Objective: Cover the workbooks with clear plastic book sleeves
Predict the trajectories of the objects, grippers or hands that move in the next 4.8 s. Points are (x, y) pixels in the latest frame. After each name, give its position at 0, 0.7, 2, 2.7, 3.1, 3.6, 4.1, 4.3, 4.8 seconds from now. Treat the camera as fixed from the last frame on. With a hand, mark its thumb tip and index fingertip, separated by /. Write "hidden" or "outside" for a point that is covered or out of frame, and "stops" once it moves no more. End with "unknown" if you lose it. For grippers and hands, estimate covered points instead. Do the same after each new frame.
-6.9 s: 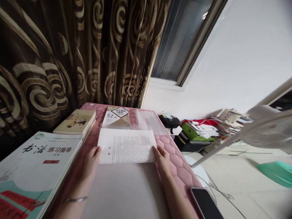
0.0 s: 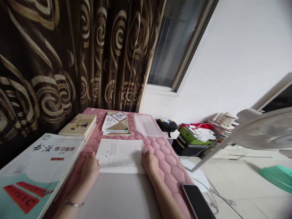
right hand: (146, 154)/(145, 155) (136, 154)/(139, 147) (119, 150)/(123, 144) unknown

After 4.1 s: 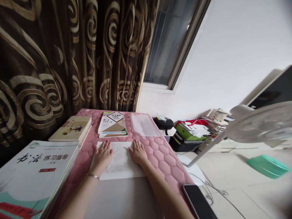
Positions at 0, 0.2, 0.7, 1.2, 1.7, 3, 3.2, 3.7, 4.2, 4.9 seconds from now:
left hand: (110, 151)/(111, 143) (112, 148)/(110, 142) (115, 150)/(116, 143) (110, 150)/(113, 143) (105, 153)/(101, 147) (104, 170)/(104, 161) stops

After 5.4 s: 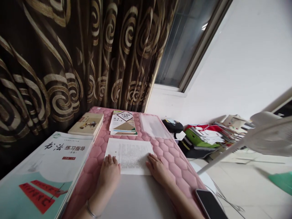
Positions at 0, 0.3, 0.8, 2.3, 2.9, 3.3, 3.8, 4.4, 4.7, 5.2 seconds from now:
left hand: (116, 163)/(113, 158) (119, 164)/(118, 159) (156, 166)/(153, 156) (156, 168)/(155, 159) (156, 168)/(155, 158) (156, 167)/(154, 160) (155, 168)/(154, 161) (129, 148)/(130, 147) (124, 149)/(126, 142) (120, 147)/(115, 138)
right hand: (146, 161)/(144, 157) (151, 162)/(148, 158) (153, 153)/(154, 153) (151, 149)/(155, 150) (149, 141)/(153, 143) (153, 156)/(157, 157) (150, 143)/(155, 146) (150, 142)/(154, 147) (132, 144)/(131, 139) (141, 147)/(144, 142)

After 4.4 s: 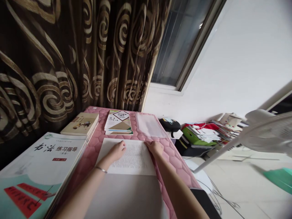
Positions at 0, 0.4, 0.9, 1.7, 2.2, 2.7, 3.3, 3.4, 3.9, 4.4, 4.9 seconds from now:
white workbook in clear plastic sleeve: (125, 175) (125, 174) (124, 174) (125, 174) (128, 174) (131, 174) (133, 169) (133, 169) (132, 168) (132, 168) (117, 169)
left hand: (124, 147)/(126, 146) (120, 148)/(121, 142) (115, 147)/(110, 138) (129, 178)/(129, 164) unknown
right hand: (146, 141)/(150, 146) (127, 144)/(127, 139) (136, 147)/(139, 141) (133, 144)/(136, 140) unknown

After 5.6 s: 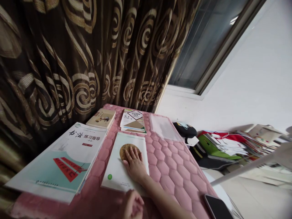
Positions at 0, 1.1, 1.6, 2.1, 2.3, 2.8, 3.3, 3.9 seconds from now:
white workbook in clear plastic sleeve: (127, 162) (128, 161) (128, 161) (134, 160) (139, 160) (138, 160) stops
left hand: (139, 211)/(143, 206) (121, 161)/(119, 151) (113, 152)/(117, 150) (119, 149)/(120, 146) (122, 148)/(123, 147) (126, 149)/(129, 145) (135, 142)/(135, 135) (131, 141)/(132, 135)
right hand: (123, 160)/(125, 150) (118, 141)/(119, 135) (144, 152)/(145, 148) (152, 148)/(150, 143) (155, 149)/(153, 145) (151, 149)/(149, 144) (151, 149)/(149, 144) (141, 142)/(143, 137)

